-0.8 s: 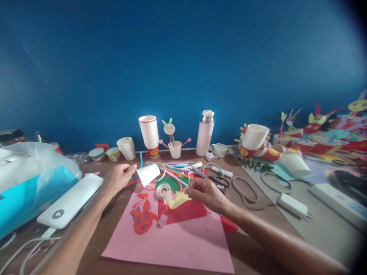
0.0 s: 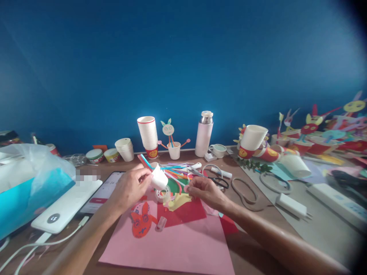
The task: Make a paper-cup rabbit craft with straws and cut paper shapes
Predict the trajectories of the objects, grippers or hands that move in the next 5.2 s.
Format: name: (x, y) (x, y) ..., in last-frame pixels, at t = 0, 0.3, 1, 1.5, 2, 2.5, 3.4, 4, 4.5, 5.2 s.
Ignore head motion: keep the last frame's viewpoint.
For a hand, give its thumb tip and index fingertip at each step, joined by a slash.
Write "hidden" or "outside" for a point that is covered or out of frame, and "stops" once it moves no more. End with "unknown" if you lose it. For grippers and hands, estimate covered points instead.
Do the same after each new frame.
white paper cup with straws: (159, 178) (170, 189) (180, 195) (179, 199) (174, 193) (170, 187) (169, 190) (177, 196) (176, 196) (163, 193)
left hand: (152, 175)/(153, 177) (167, 189)/(168, 195) (183, 207)/(186, 208) (182, 209)/(173, 175) unknown
right hand: (188, 189)/(191, 193) (194, 177)/(197, 182) (196, 174)/(199, 179) (194, 178)/(195, 182) (194, 177)/(195, 181) (204, 167)/(204, 172) (195, 180)/(196, 183) (197, 177)/(199, 182) (194, 177)/(198, 183) (189, 188)/(190, 193)

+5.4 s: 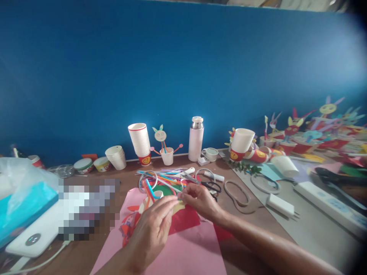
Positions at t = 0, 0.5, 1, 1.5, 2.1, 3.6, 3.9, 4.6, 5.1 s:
white paper cup with straws: (153, 202) (153, 202) (153, 202) (153, 202) (153, 202) (153, 202) (138, 219) (156, 179) (138, 179)
left hand: (171, 214)/(183, 202) (181, 222)/(187, 220) (178, 221)/(184, 229) (185, 228)/(189, 242) (191, 235)/(193, 245) outside outside unknown
right hand: (182, 195)/(183, 199) (186, 186)/(187, 190) (186, 221)/(185, 223) (190, 212)/(189, 213) (207, 189)/(207, 194) (195, 218)/(195, 222) (155, 219)/(165, 203) (162, 187)/(162, 171) (141, 186)/(148, 179)

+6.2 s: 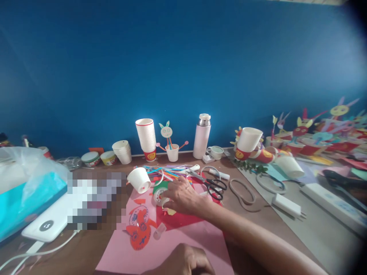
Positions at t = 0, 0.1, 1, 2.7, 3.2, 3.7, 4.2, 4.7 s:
clear tape roll: (161, 196) (161, 197) (181, 229) (185, 225) stops
green paper rectangle: (162, 186) (162, 186) (162, 186) (172, 185) (171, 191) (165, 201) (170, 206) (170, 206)
right hand: (165, 206)/(166, 200) (165, 206)/(165, 199) (191, 240)/(190, 236) (186, 190)/(188, 189) (187, 195)/(188, 198) (184, 205)/(187, 209) (189, 184)/(190, 188) (193, 179)/(194, 182)

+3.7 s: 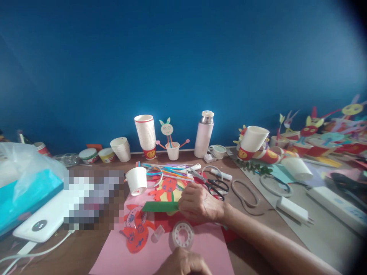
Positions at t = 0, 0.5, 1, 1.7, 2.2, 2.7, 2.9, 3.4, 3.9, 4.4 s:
green paper rectangle: (162, 206) (168, 214) stops
orange straw: hidden (173, 173) (173, 173) (178, 176) (182, 174) (177, 177) (177, 177) (185, 178) (185, 179) (189, 178)
right hand: (183, 208)/(187, 212) (189, 185)/(190, 189) (194, 179)/(195, 183) (200, 166)/(195, 165) (209, 159)/(202, 155) (201, 167)/(196, 163) (203, 166)/(197, 163) (211, 156)/(204, 159) (203, 163)/(199, 169) (207, 160)/(199, 167)

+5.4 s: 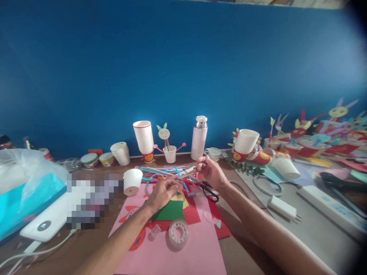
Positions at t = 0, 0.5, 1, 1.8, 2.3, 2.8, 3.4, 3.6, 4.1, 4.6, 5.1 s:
orange straw: (183, 176) (180, 176) (181, 175) (180, 178) (180, 175) (183, 168) (184, 165) (184, 166) (182, 167) stops
pink paper sheet: (164, 247) (164, 247) (164, 247) (167, 248) (169, 246) (185, 228) (196, 223) (197, 227) stops
pink paper sheet with cut edge: hidden hidden hidden hidden hidden (151, 266) (151, 266) (151, 266) (151, 266) (147, 268) (143, 273)
black-handled scissors: (207, 190) (207, 190) (208, 183) (210, 172) (214, 171) hidden hidden hidden hidden hidden hidden
left hand: (180, 186)/(182, 190) (177, 184)/(180, 185) (174, 182)/(177, 182) (164, 174)/(165, 175) (168, 177)/(170, 179) (170, 178)/(172, 179) (172, 175)/(172, 176) (171, 177)/(172, 178) (165, 179)/(167, 181) stops
right hand: (206, 157)/(198, 161) (206, 160)/(202, 164) (201, 197)/(199, 199) (200, 189)/(202, 190) (201, 181)/(197, 179) (208, 171)/(203, 167) (212, 165)/(209, 161) (195, 175)/(194, 174) (159, 264)/(164, 254) (158, 264)/(163, 265) (155, 265)/(159, 262)

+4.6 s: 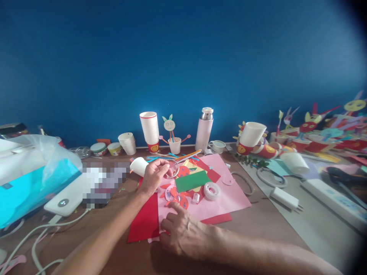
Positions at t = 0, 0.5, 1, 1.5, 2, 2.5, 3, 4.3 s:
pink paper sheet with cut edge: (155, 240) (152, 243) (148, 248) (153, 251) (188, 213) (202, 192) (198, 154) (202, 197)
left hand: (170, 165)/(169, 166) (170, 165)/(170, 167) (179, 183)/(181, 184) (177, 182)/(180, 184) unknown
right hand: (165, 238)/(169, 239) (163, 238)/(166, 236) (162, 257)/(166, 251) (164, 261)/(165, 263) (224, 200)/(218, 199) (211, 151)/(207, 155) (221, 172)/(219, 173) (184, 236)/(188, 228)

